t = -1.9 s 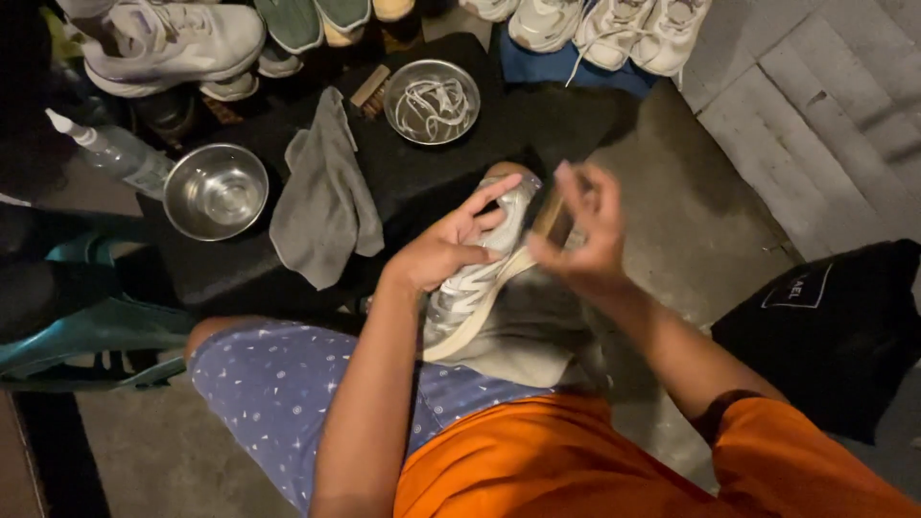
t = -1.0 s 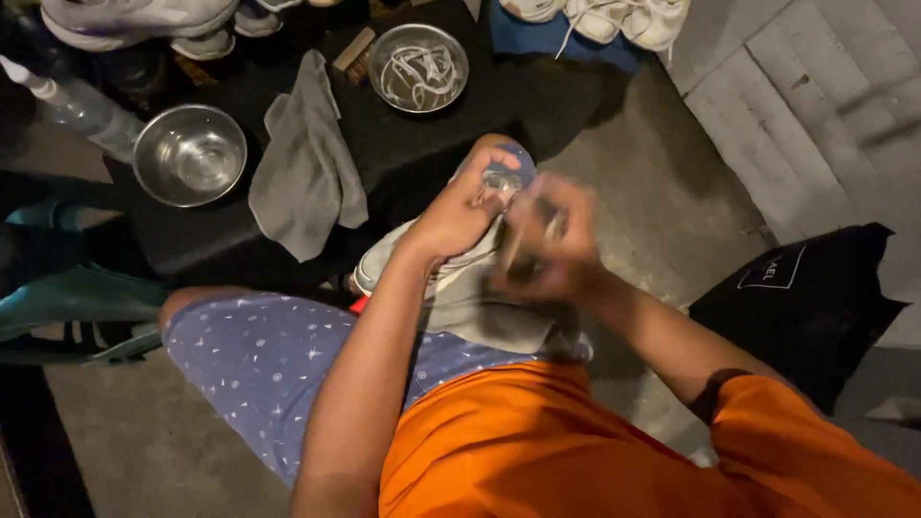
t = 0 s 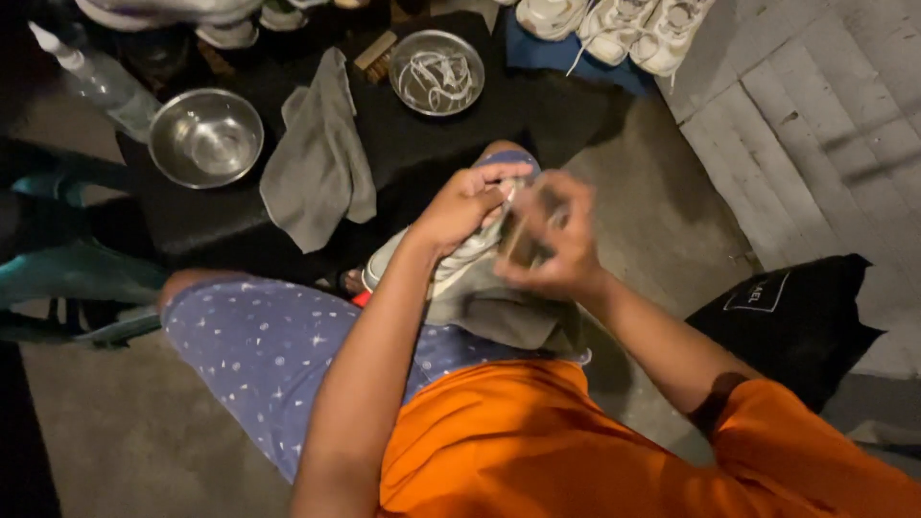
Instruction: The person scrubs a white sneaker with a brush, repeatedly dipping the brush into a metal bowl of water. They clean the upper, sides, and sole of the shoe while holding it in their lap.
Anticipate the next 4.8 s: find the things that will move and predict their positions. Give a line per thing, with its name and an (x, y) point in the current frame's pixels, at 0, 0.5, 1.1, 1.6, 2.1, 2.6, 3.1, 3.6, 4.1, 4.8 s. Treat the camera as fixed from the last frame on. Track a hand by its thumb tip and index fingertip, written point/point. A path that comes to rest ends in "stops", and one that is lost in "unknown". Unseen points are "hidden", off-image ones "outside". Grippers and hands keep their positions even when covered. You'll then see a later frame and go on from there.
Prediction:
wooden brush with black bristles: (530, 230) (546, 196) (510, 243) (503, 261) (507, 258) (504, 263) (502, 266) (504, 255) (591, 170) (536, 220)
left hand: (509, 187)/(526, 167) (513, 191)/(529, 170) (443, 133)/(527, 164) (407, 154)/(512, 156) (400, 164)/(508, 157) (398, 165)/(508, 155) (402, 171)/(511, 160) (399, 169)/(509, 161) (400, 158)/(521, 162) (403, 150)/(513, 167)
right hand: (495, 267)/(518, 200) (510, 224)/(550, 161) (469, 280)/(508, 212) (462, 304)/(505, 224) (459, 295)/(504, 227) (459, 315)/(497, 239) (456, 317)/(497, 241) (457, 305)/(506, 231) (614, 166)/(617, 137) (497, 255)/(533, 190)

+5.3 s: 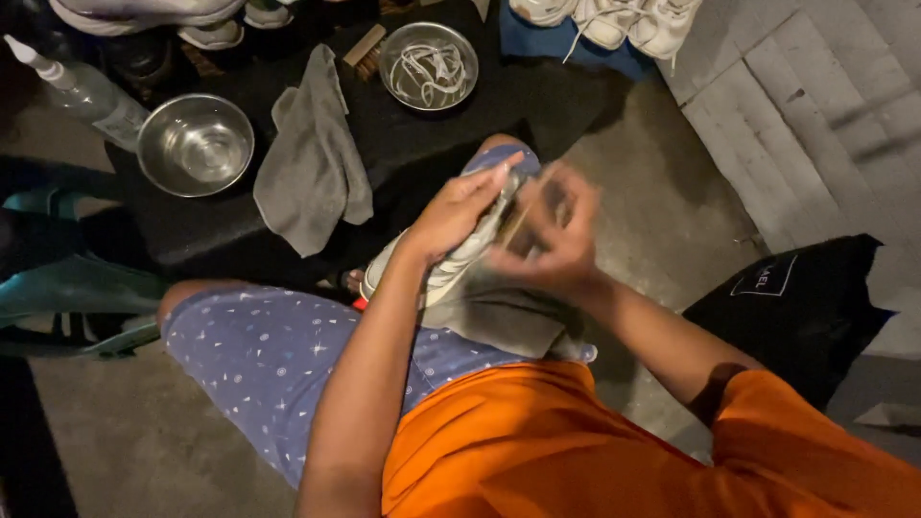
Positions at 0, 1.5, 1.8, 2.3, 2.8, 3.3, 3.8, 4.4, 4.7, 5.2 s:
wooden brush with black bristles: (527, 216) (547, 186) (544, 182) (548, 177) (535, 196) (530, 227) (525, 217) (548, 179) (532, 204) (578, 143)
left hand: (508, 170)/(523, 156) (504, 187)/(518, 157) (501, 192)/(516, 151) (498, 190)/(511, 150) stops
right hand: (491, 255)/(524, 190) (515, 209)/(560, 149) (515, 201)/(553, 144) (514, 194)/(557, 143) (498, 230)/(521, 174) (498, 273)/(509, 222) (500, 269)/(506, 214) (511, 206)/(546, 149) (496, 234)/(537, 175) (547, 138)/(580, 105)

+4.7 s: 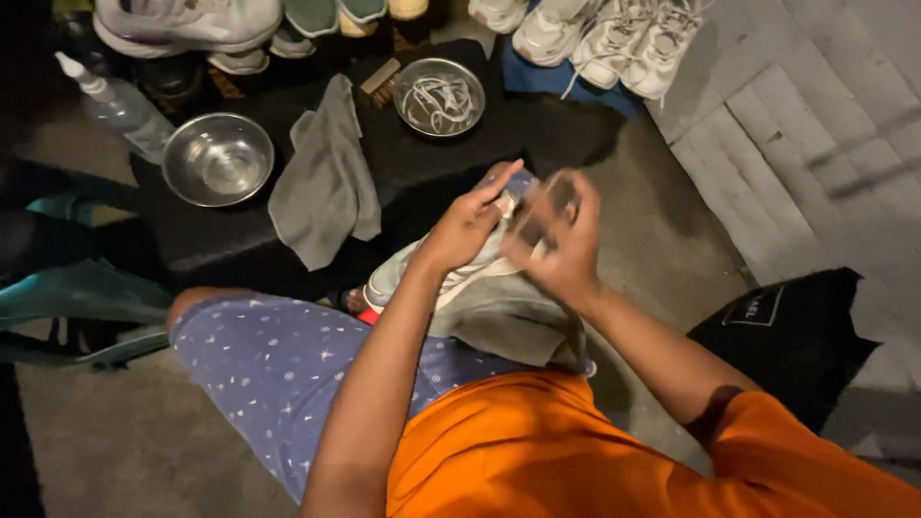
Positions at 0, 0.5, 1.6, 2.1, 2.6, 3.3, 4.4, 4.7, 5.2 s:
white and grey sneaker: (458, 269) (467, 263) (461, 258) (456, 261) (458, 264) (456, 262) (463, 261) (461, 260) (466, 250)
wooden brush with black bristles: (537, 219) (579, 164) (538, 181) (536, 180) (553, 177) (551, 179) (544, 203) (545, 195) (553, 107)
left hand: (505, 204)/(517, 165) (507, 205)/(516, 170) (485, 239)/(482, 189) (470, 230)/(476, 200) (367, 191)/(437, 190) (324, 194)/(425, 190) (496, 205)/(505, 184) (499, 203)/(509, 183) (489, 198)/(499, 185)
right hand: (503, 247)/(542, 192) (551, 160)/(581, 132) (537, 165)/(542, 150) (532, 166)/(542, 152) (536, 166)/(552, 149) (522, 172)/(554, 153) (513, 223)/(550, 171) (515, 218)/(547, 168) (542, 103)/(550, 78)

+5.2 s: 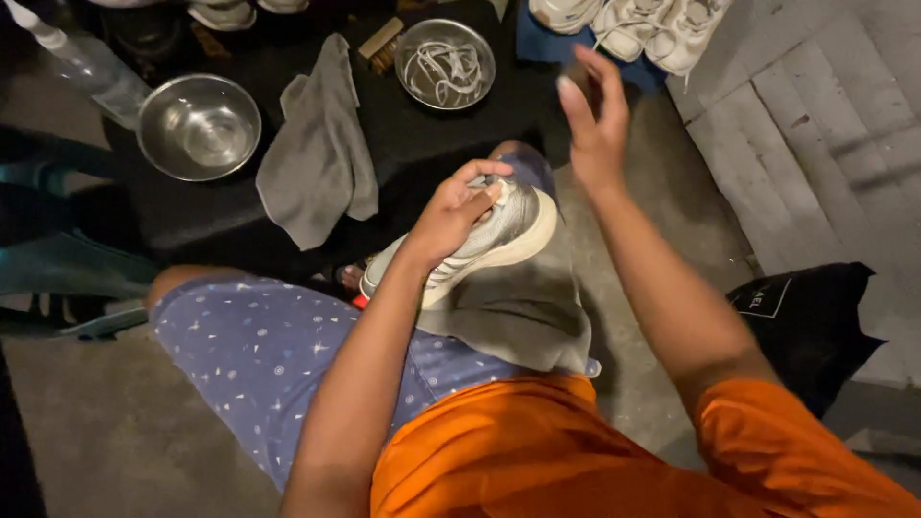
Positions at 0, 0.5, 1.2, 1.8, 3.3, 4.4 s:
white and grey sneaker: (472, 245) (446, 219) (429, 198) (425, 191) (456, 248) (481, 254)
wooden brush with black bristles: (578, 89) (438, 56) (424, 55) (449, 35) (533, 206) (567, 182)
left hand: (500, 188)/(511, 174) (464, 173)/(461, 154) (464, 159)/(482, 149) (479, 174)/(502, 167) (510, 186)/(527, 162) (515, 191)/(532, 160)
right hand: (567, 84)/(577, 54) (427, 89)/(435, 9) (428, 98)/(411, 17) (435, 14)/(451, 0) (508, 251)/(530, 172) (530, 197)/(576, 149)

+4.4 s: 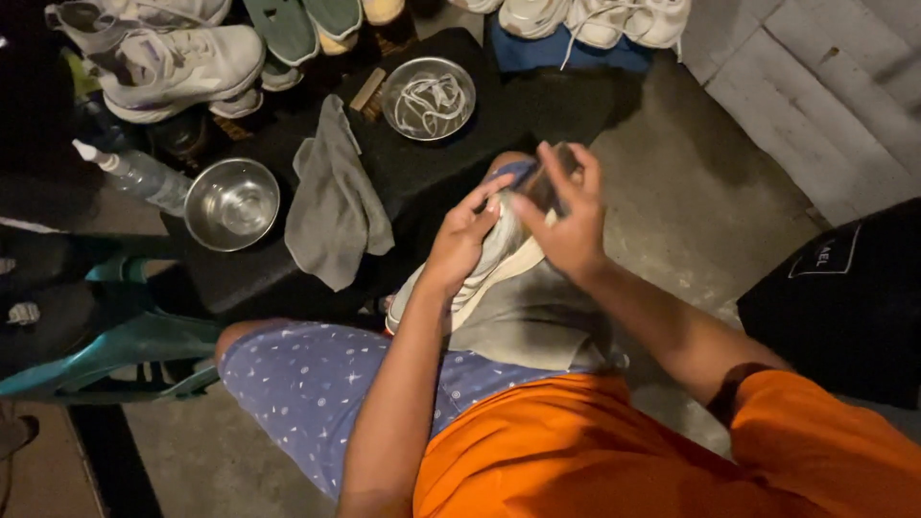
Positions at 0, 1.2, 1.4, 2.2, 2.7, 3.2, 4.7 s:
wooden brush with black bristles: (544, 181) (522, 226) (507, 247) (514, 245) (517, 227) (578, 146) (526, 172)
left hand: (495, 202)/(505, 168) (497, 208)/(505, 176) (489, 205)/(503, 175) (502, 201)/(512, 168) (496, 209)/(512, 173) (492, 209)/(501, 176) (499, 245)/(480, 158)
right hand: (513, 203)/(545, 149) (499, 268)/(538, 183) (494, 307)/(483, 252) (497, 298)/(499, 250) (494, 283)/(500, 229) (565, 143)/(567, 120) (518, 160)/(520, 134)

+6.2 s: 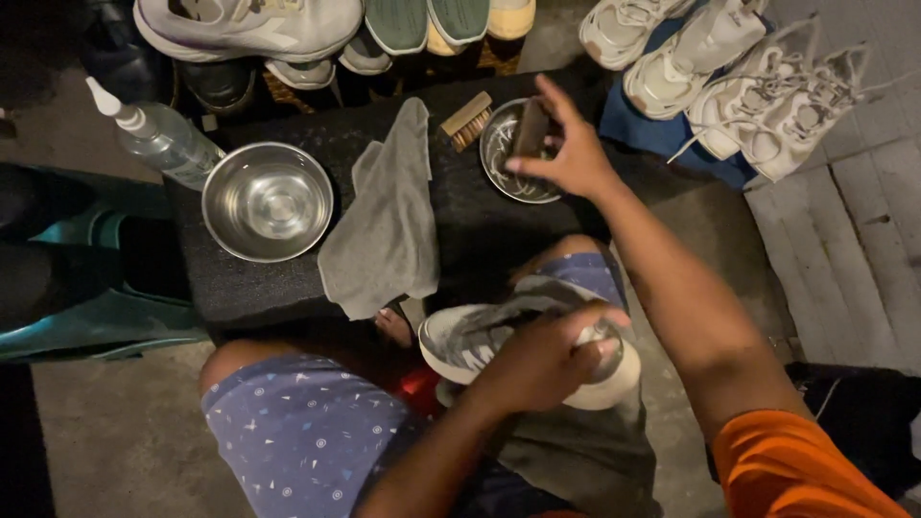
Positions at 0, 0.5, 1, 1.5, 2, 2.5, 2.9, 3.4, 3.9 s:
white and grey sneaker: (525, 345) (541, 378) (539, 376) (535, 359) (533, 366) (552, 369) (553, 364) (546, 358) (545, 362)
wooden brush with black bristles: (528, 135) (574, 124) (553, 134) (593, 154) (647, 392) (626, 409) (678, 343) (687, 339) (681, 347)
left hand: (603, 343)/(623, 325) (632, 391)/(651, 329) (642, 380)/(649, 333) (618, 312)/(619, 300) (638, 310)/(631, 290) (642, 310)/(654, 289) (646, 307)/(662, 283) (640, 303)/(652, 278) (641, 308)/(653, 279)
right hand: (511, 166)/(539, 76) (582, 100)/(580, 99) (549, 110)/(578, 91) (624, 123)/(595, 119) (594, 431)/(641, 367) (585, 451)/(604, 409) (623, 352)/(680, 320) (627, 341)/(679, 320) (621, 355)/(660, 333)

